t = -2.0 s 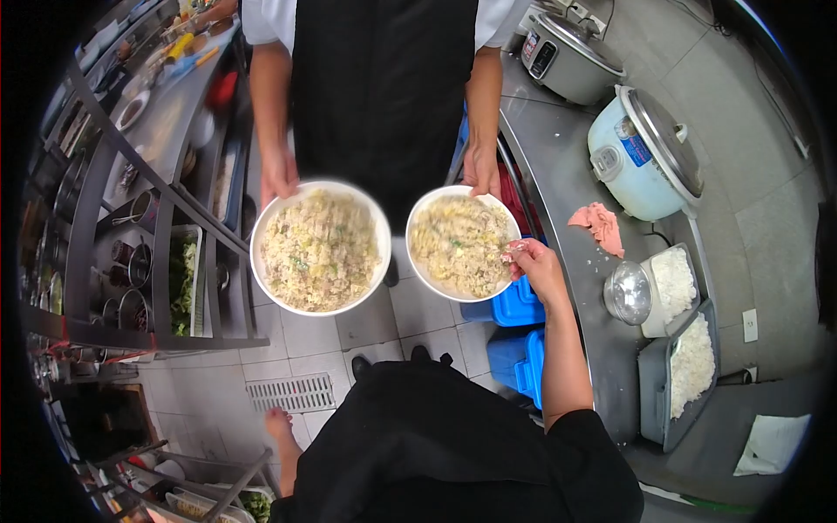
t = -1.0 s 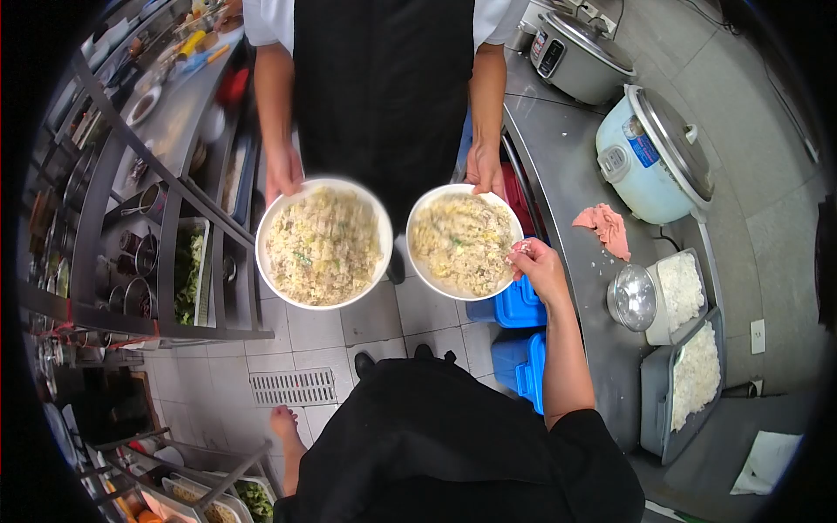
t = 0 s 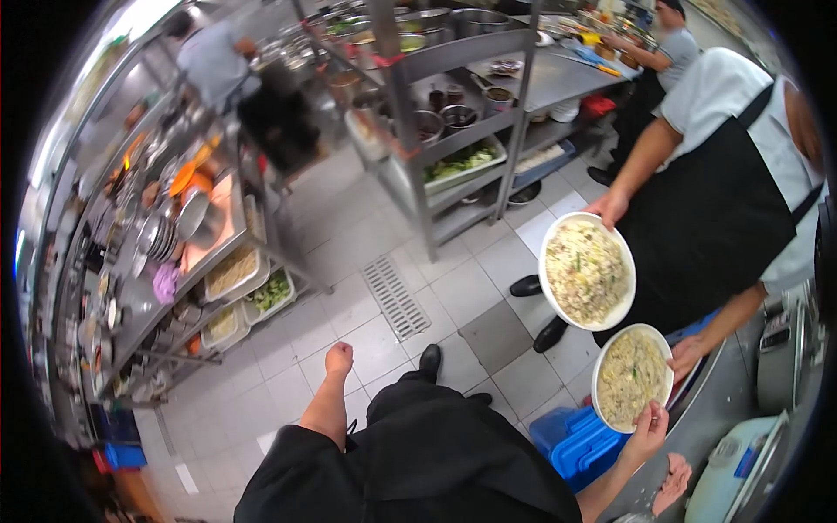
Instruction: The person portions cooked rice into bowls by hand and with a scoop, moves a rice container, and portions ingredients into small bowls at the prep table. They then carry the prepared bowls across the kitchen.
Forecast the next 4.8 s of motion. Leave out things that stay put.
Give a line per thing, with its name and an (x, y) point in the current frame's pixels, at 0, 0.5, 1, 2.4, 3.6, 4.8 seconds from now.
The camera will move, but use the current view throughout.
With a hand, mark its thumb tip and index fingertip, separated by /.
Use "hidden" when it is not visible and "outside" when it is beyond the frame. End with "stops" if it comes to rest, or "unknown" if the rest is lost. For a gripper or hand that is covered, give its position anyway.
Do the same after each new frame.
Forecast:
left hand: (346, 344)/(348, 346) (312, 396)/(315, 399) (275, 401)/(279, 404) (310, 423)/(311, 422) (275, 472)/(279, 476) (175, 440)/(179, 442)
right hand: (647, 408)/(651, 400) (467, 357)/(473, 367) (427, 396)/(440, 385) (497, 400)/(500, 397) (172, 242)/(167, 232) (140, 255)/(143, 251)

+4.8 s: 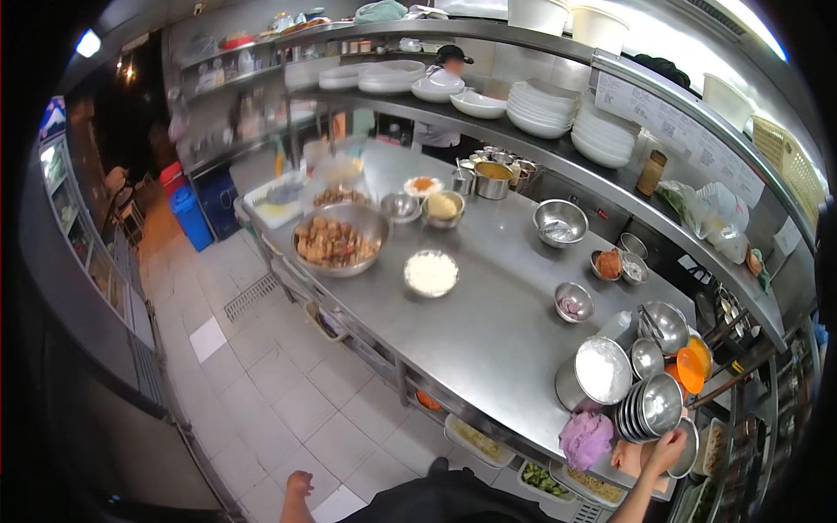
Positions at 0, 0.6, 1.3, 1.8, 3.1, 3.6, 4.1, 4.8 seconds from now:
left hand: (313, 473)/(311, 473) (332, 420)/(328, 420) (386, 289)/(384, 286) (389, 291)/(387, 286) (472, 356)/(471, 366) (524, 455)/(506, 463) (497, 488)/(494, 481) outside
right hand: (668, 433)/(671, 433) (604, 432)/(604, 436) (605, 420)/(615, 423) (605, 419)/(615, 422) (427, 516)/outside outside outside outside

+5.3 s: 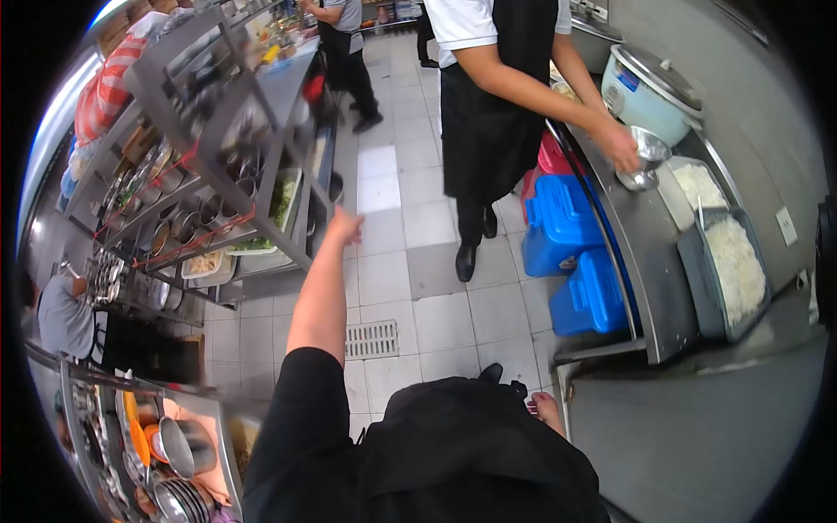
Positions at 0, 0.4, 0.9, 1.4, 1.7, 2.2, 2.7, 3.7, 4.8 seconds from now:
gray tub of cooked rice: (726, 272) (726, 272) (726, 272) (727, 253) (725, 245) (697, 267) (696, 264) (679, 273) (662, 284)
white plastic rice paddle: (701, 214) (701, 214) (701, 214) (701, 214) (696, 212) (656, 241) (641, 243) (626, 291) (639, 327)
left hand: (364, 215)/(337, 202) (470, 276)/(466, 277) (684, 187)/(678, 199) (692, 173)/(685, 186) (703, 200)/(700, 201) (657, 218)/(648, 215) (663, 209)/(657, 207) (647, 236)/(644, 237) (651, 268)/(643, 265)
right hand: (533, 391)/(531, 391) (609, 321)/(607, 318) (735, 303)/(749, 318) (732, 313)/(734, 326) (727, 308)/(730, 320) (700, 350)/(705, 348) (707, 342)/(707, 347) (725, 323)/(725, 316) (713, 281)/(712, 279)

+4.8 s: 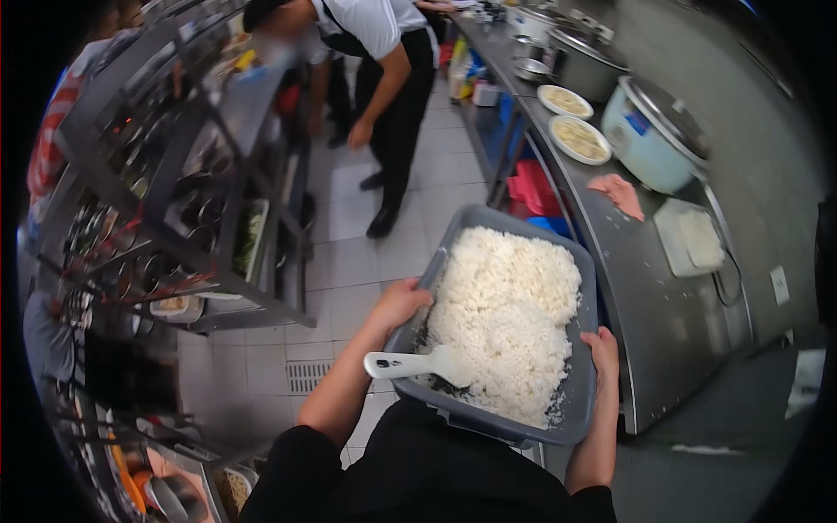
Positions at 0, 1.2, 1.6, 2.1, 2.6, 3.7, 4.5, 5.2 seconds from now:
gray tub of cooked rice: (501, 324) (487, 336) (492, 325) (515, 323) (513, 278) (506, 233) (446, 115) (338, 83)
white plastic rice paddle: (421, 365) (417, 383) (418, 361) (424, 334) (444, 310) (456, 261) (398, 121) (321, 91)
left hand: (429, 295)/(432, 291) (411, 329)/(406, 327) (413, 304)/(413, 304) (436, 288)/(432, 288) (439, 257)/(414, 248) (439, 232)/(433, 239) (393, 108)/(387, 121) (306, 108)/(308, 113)
right hand: (583, 332)/(585, 330) (571, 323)/(571, 320) (573, 323)/(571, 323) (584, 333)/(584, 332) (582, 284)/(584, 286) (560, 227)/(566, 230) (506, 127)/(513, 134) (366, 75)/(374, 77)

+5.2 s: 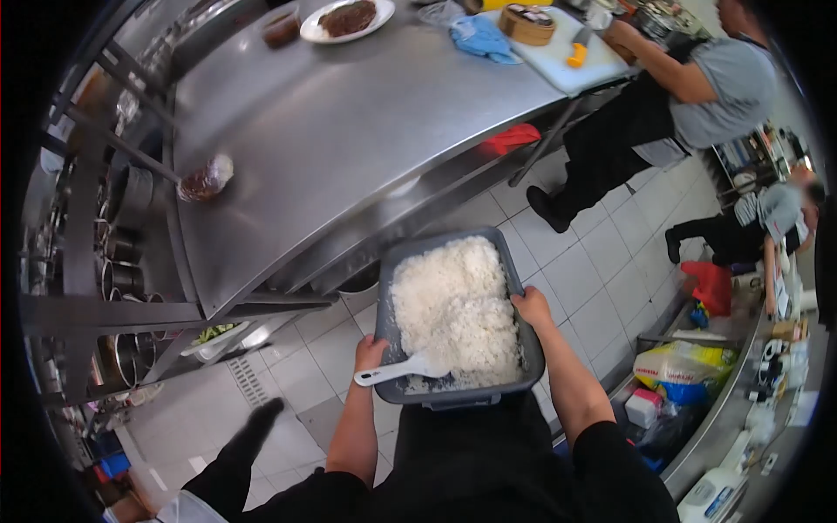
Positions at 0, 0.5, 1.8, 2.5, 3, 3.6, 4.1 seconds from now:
gray tub of cooked rice: (454, 314) (435, 260) (426, 227) hidden hidden hidden hidden
white plastic rice paddle: (405, 369) (406, 295) (437, 226) (395, 298) outside outside (200, 522)
left hand: (386, 336)/(388, 335) (385, 276)/(387, 276) (420, 310)/(426, 315) (438, 451)/(448, 451) outside (409, 518)/(425, 511) outside
right hand: (512, 294)/(524, 292) (481, 236)/(489, 235) (446, 236)/(450, 230) (426, 311)/(430, 310) outside outside/(243, 522) (204, 518)/(205, 514)

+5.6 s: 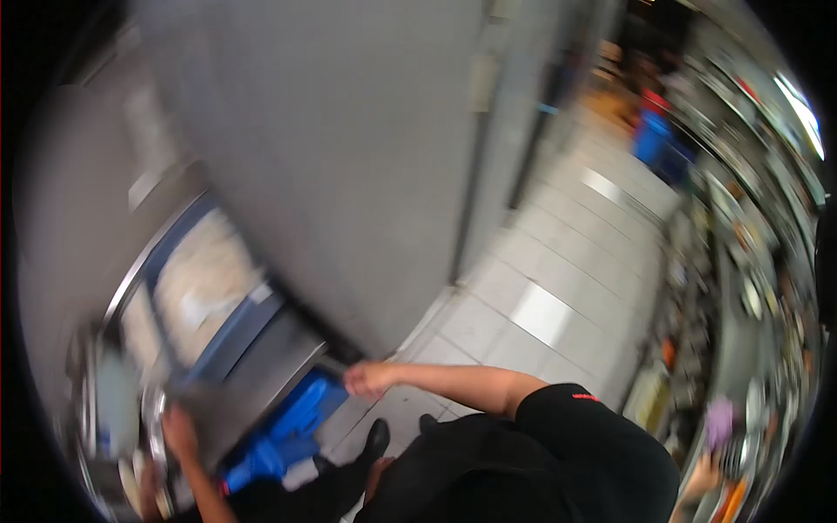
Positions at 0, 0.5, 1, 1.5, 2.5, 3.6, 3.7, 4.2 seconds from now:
left hand: (234, 443)/(235, 440) (474, 369)/(470, 373) (562, 318)/(557, 317) (650, 234)/(646, 234) (666, 236)/(661, 236) (760, 223)/(759, 223) (754, 220)/(753, 220) (751, 229)/(749, 228)
right hand: (352, 389)/(354, 387) (655, 391)/(649, 392) (669, 308)/(663, 310) (731, 296)/(731, 295) (773, 278)/(774, 283) (755, 265)/(754, 271) (743, 271)/(741, 277) (730, 264)/(728, 269)

